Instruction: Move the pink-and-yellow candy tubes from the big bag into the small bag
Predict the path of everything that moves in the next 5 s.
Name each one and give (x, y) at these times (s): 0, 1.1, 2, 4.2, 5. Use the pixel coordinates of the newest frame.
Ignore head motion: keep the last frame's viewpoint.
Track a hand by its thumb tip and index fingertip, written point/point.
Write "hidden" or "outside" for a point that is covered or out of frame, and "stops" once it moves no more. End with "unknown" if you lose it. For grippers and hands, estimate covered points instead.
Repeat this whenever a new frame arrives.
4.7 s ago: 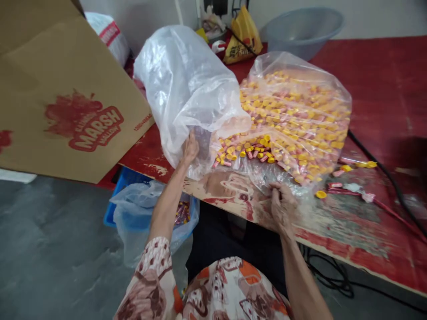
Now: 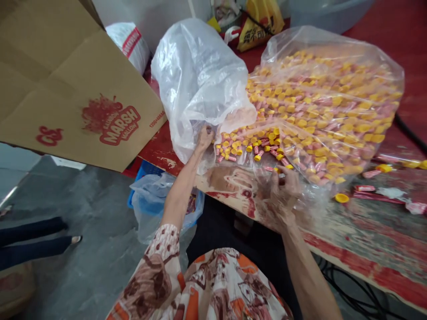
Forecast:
pink-and-yellow candy tube: hidden (251, 174) (242, 178) hidden hidden
right hand: (273, 173)/(271, 170) (260, 170)/(254, 176) (276, 184)/(268, 180) unknown

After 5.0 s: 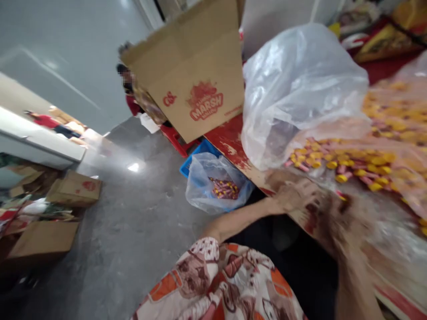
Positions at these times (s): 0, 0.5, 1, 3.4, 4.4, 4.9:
clear tube with yellow cap: hidden hidden hidden hidden (279, 143) (306, 188)
left hand: (311, 197)/(313, 204) (238, 175)/(241, 176) (291, 130)/(296, 123) (312, 197)/(326, 192) (286, 131)/(284, 134) (327, 179)/(327, 178)
right hand: (334, 194)/(330, 194) (339, 196)/(332, 196) (344, 194)/(340, 196) (339, 188)/(339, 189) (346, 187)/(338, 184) (340, 187)/(339, 183)

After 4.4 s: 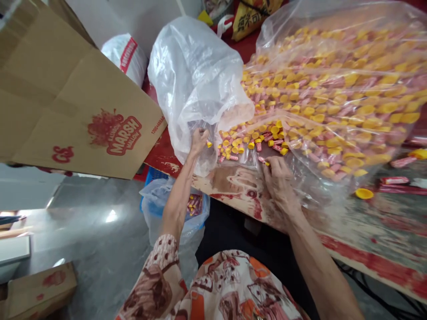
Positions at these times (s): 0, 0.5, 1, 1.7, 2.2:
clear tube with yellow cap: (208, 143) (241, 179) (248, 185) (241, 188) hidden
left hand: (208, 129)/(207, 133) (250, 163)/(251, 162) (261, 171)/(262, 169) (246, 169)/(244, 169) (229, 178)/(226, 180)
right hand: (265, 163)/(261, 162) (260, 168)/(260, 162) (274, 152)/(271, 147) unknown

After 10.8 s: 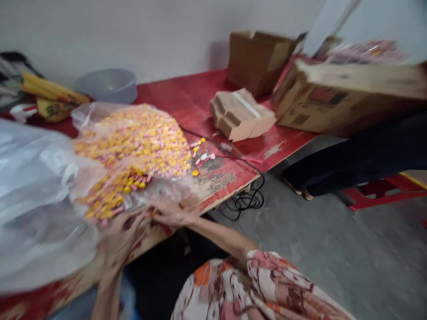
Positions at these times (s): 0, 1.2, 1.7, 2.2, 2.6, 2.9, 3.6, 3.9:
pink-and-yellow candy tube: hidden hidden hidden hidden hidden (154, 203) (151, 218) (132, 231)
left hand: (144, 213)/(148, 211) (162, 205)/(158, 203) (162, 212)/(166, 207) (150, 219)/(152, 212) (150, 216)/(153, 209) (131, 234)/(135, 233) (89, 227)/(88, 220) (122, 230)/(127, 224)
right hand: (146, 217)/(148, 217) (176, 198)/(172, 199) (177, 198)/(174, 198) (154, 184)/(152, 182) (146, 190)/(147, 188) (149, 209)/(153, 206) (144, 221)/(149, 218) (128, 233)/(138, 226)

